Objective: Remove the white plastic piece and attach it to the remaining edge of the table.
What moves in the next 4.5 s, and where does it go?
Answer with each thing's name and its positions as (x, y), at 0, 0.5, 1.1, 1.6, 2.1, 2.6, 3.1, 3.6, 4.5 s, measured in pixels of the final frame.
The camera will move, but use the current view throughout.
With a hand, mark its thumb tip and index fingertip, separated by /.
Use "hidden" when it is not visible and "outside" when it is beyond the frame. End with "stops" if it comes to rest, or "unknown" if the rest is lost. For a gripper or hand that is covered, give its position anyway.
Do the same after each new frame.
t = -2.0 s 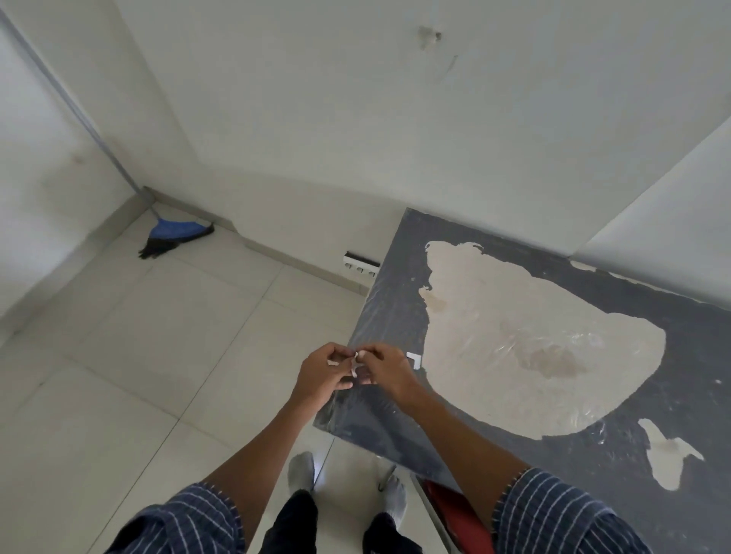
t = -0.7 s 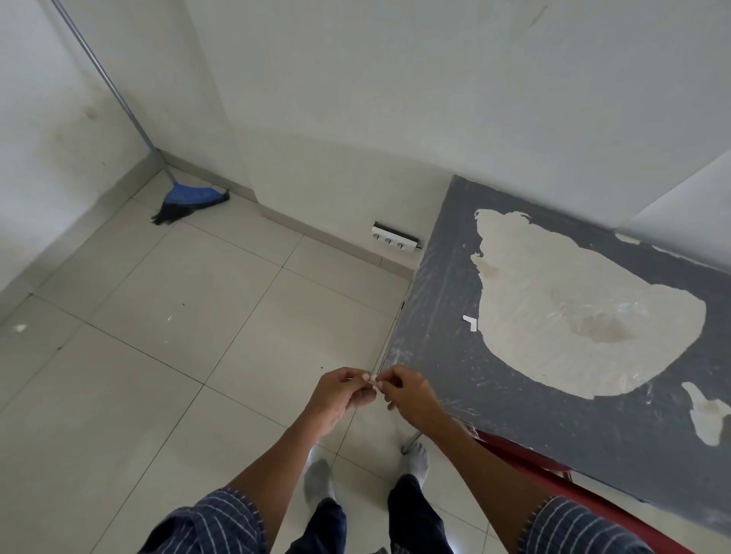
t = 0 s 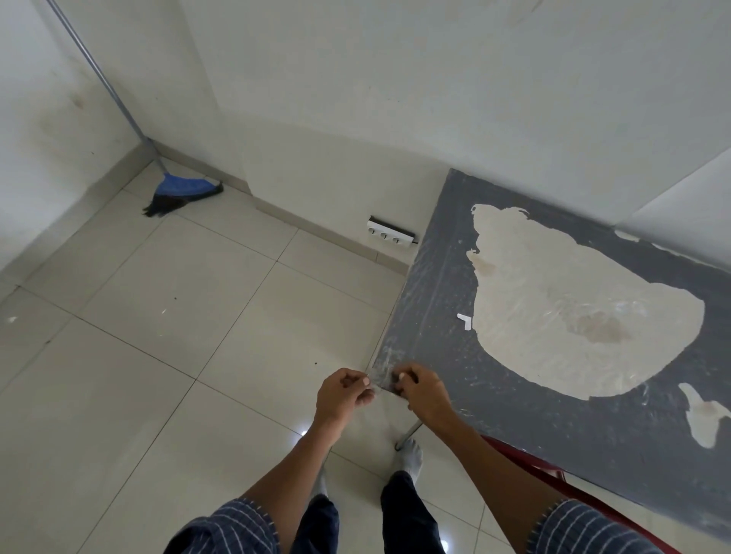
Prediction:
clear plastic corner guard: (379, 382) (378, 381) (377, 377) (378, 377) (378, 375) (376, 378) (378, 380) (384, 380) (420, 394)
left hand: (367, 383)/(367, 384) (366, 377)/(365, 378) (367, 376)/(370, 381) (368, 371)/(370, 371) (367, 389)/(378, 384) (366, 386)/(374, 380) (364, 388)/(374, 376) (370, 388)/(375, 382) (584, 354)/(587, 348)
right hand: (405, 376)/(393, 377) (390, 384)/(384, 381) (381, 385)/(385, 386) (383, 386)/(386, 386) (383, 390)/(387, 386) (386, 388)/(385, 386) (390, 391)/(389, 387) (397, 386)/(388, 383) (642, 390)/(623, 380)

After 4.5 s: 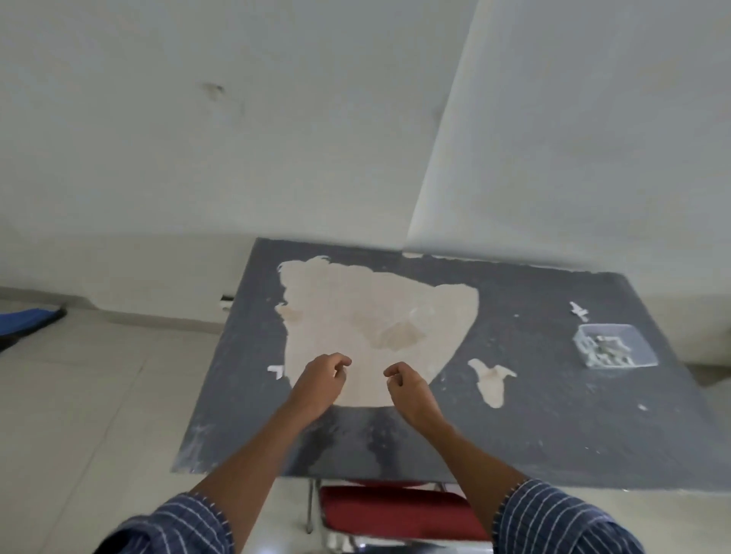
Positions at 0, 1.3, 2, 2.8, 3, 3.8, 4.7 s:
clear plastic corner guard: hidden hidden hidden hidden hidden (560, 319) (541, 325)
white L-shaped backing piece: hidden hidden hidden hidden hidden (547, 320) (528, 325)
left hand: (341, 368)/(350, 362) (592, 341)/(591, 331) (588, 339)/(587, 332) (592, 339)/(590, 332) (590, 338)/(588, 332) (562, 322)/(563, 313) (544, 327)/(543, 320)
right hand: (397, 381)/(386, 378) (618, 345)/(604, 342) (603, 344)/(602, 338) (608, 342)/(607, 344) (613, 341)/(611, 345) (572, 329)/(566, 327) (546, 326)/(545, 328)

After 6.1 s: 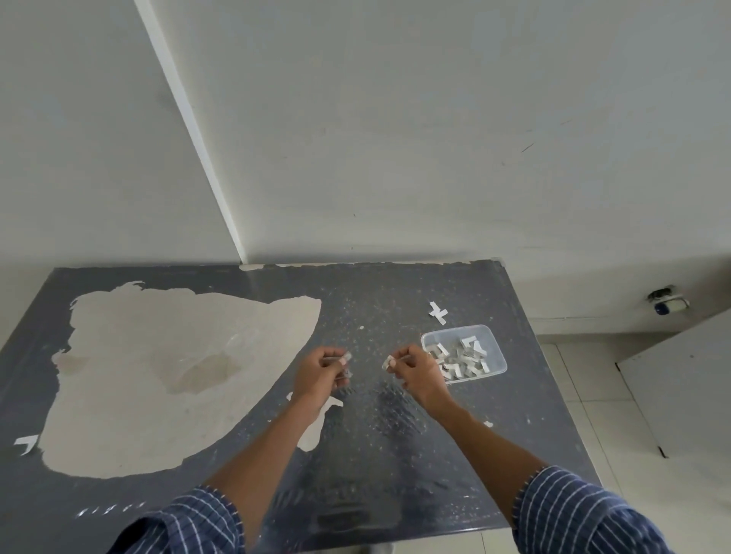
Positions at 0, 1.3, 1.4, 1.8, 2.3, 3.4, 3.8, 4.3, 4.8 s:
clear plastic corner guard: (345, 362) (10, 516) outside outside outside (25, 278) (54, 267) stops
white L-shaped backing piece: (389, 362) (191, 442) (216, 450) stops
left hand: (348, 359)/(345, 357) (3, 513)/(15, 499) outside outside outside (21, 280)/(27, 280) (49, 265)/(54, 266) stops
right hand: (393, 362)/(392, 361) (157, 462)/(144, 461) (93, 473)/(77, 474) outside outside (16, 281)/(34, 275) (51, 272)/(67, 264) (59, 271)/(68, 264) (58, 268)/(60, 265)

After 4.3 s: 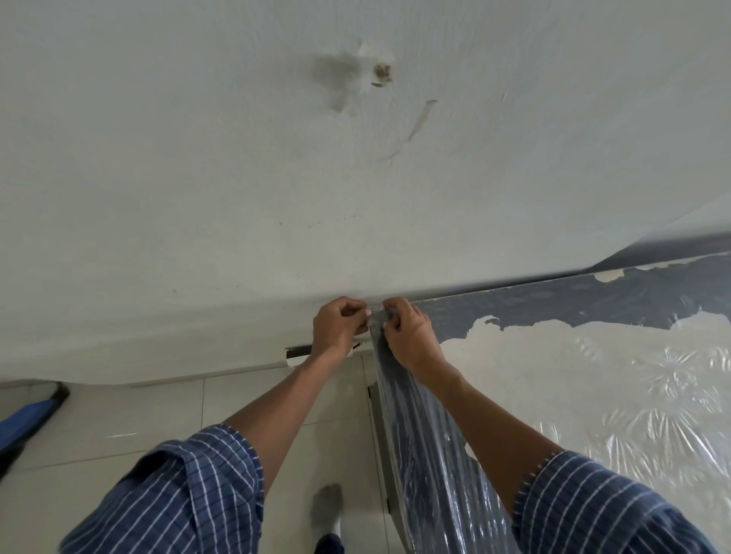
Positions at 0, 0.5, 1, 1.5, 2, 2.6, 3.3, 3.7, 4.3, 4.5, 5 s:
left hand: (368, 311)/(365, 309) (369, 315)/(366, 312) (366, 318)/(368, 312) (374, 320)/(370, 310) (370, 322)/(366, 311) (359, 338)/(363, 325) outside/(477, 550) outside outside outside outside
right hand: (393, 321)/(385, 305) (393, 318)/(384, 311) (390, 320)/(380, 311) (394, 317)/(385, 302) (392, 312)/(386, 313) (411, 339)/(397, 317) outside/(527, 527) outside outside outside outside

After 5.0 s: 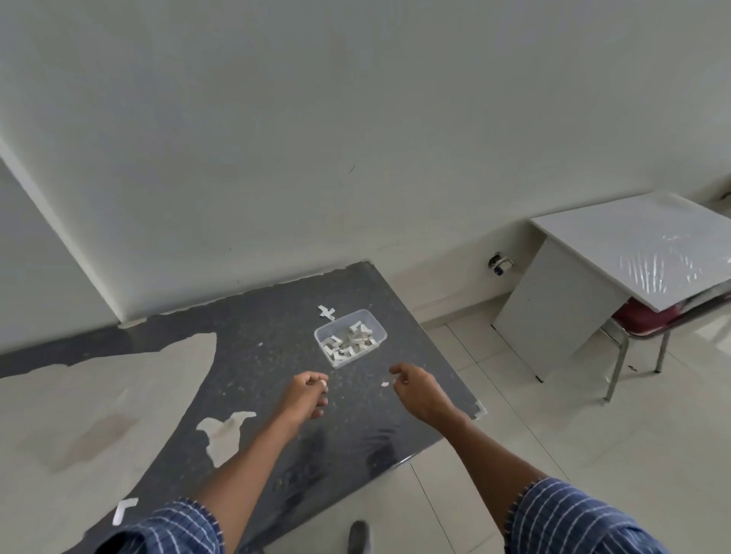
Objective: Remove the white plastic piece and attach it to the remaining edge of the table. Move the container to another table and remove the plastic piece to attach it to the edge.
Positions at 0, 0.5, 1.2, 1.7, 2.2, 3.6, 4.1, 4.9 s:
clear plastic container of corner guards: (351, 337) (349, 341) (434, 292) (566, 272) (620, 266) (608, 271) stops
clear plastic corner guard: hidden hidden hidden hidden hidden (632, 249) (636, 226) (636, 215)
left hand: (320, 386)/(328, 384) (334, 347)/(324, 342) (427, 279)/(422, 274) (575, 256)/(573, 248) (626, 250)/(621, 245) (621, 246)/(612, 246) (633, 222)/(635, 225) (635, 216)/(629, 218)
right hand: (401, 380)/(392, 370) (379, 331)/(378, 324) (473, 277)/(469, 275) (615, 263)/(607, 260) (666, 255)/(663, 250) (634, 251)/(632, 249) (642, 227)/(639, 226) (641, 215)/(641, 214)

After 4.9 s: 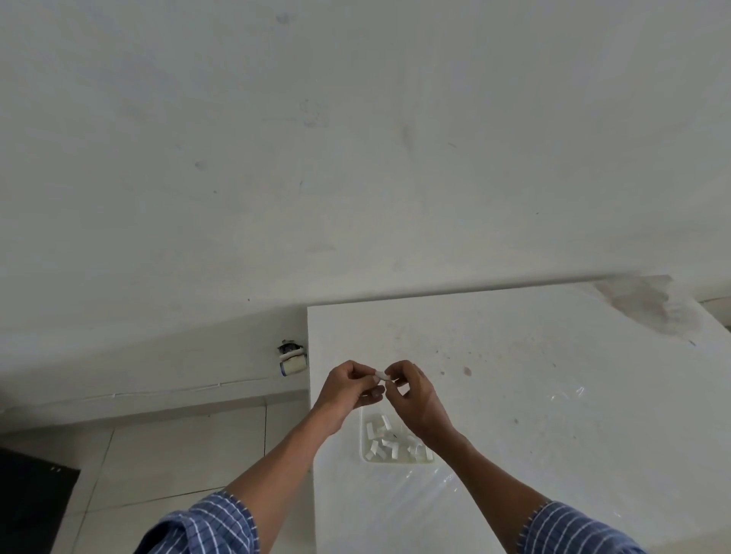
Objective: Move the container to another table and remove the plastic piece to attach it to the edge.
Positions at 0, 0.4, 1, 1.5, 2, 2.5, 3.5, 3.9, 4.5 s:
clear plastic corner guard: (382, 377) (378, 381) (361, 407) (359, 403) (331, 354) (308, 313) (311, 304) stops
white L-shaped backing piece: (386, 377) (389, 374) (413, 391) (399, 392) stops
left hand: (377, 381)/(374, 378) (373, 384)/(371, 380) (364, 409)/(360, 401) (357, 412)/(363, 413) (325, 360)/(325, 354) (300, 316)/(301, 316) (307, 312)/(307, 308) (308, 310)/(307, 307) (294, 310)/(300, 308)
right hand: (386, 383)/(388, 381) (390, 375)/(389, 378) (417, 391)/(413, 391) (425, 384)/(411, 379) (361, 355)/(349, 352) (320, 316)/(315, 311) (322, 303)/(316, 307) (321, 306)/(316, 308) (338, 304)/(331, 301)

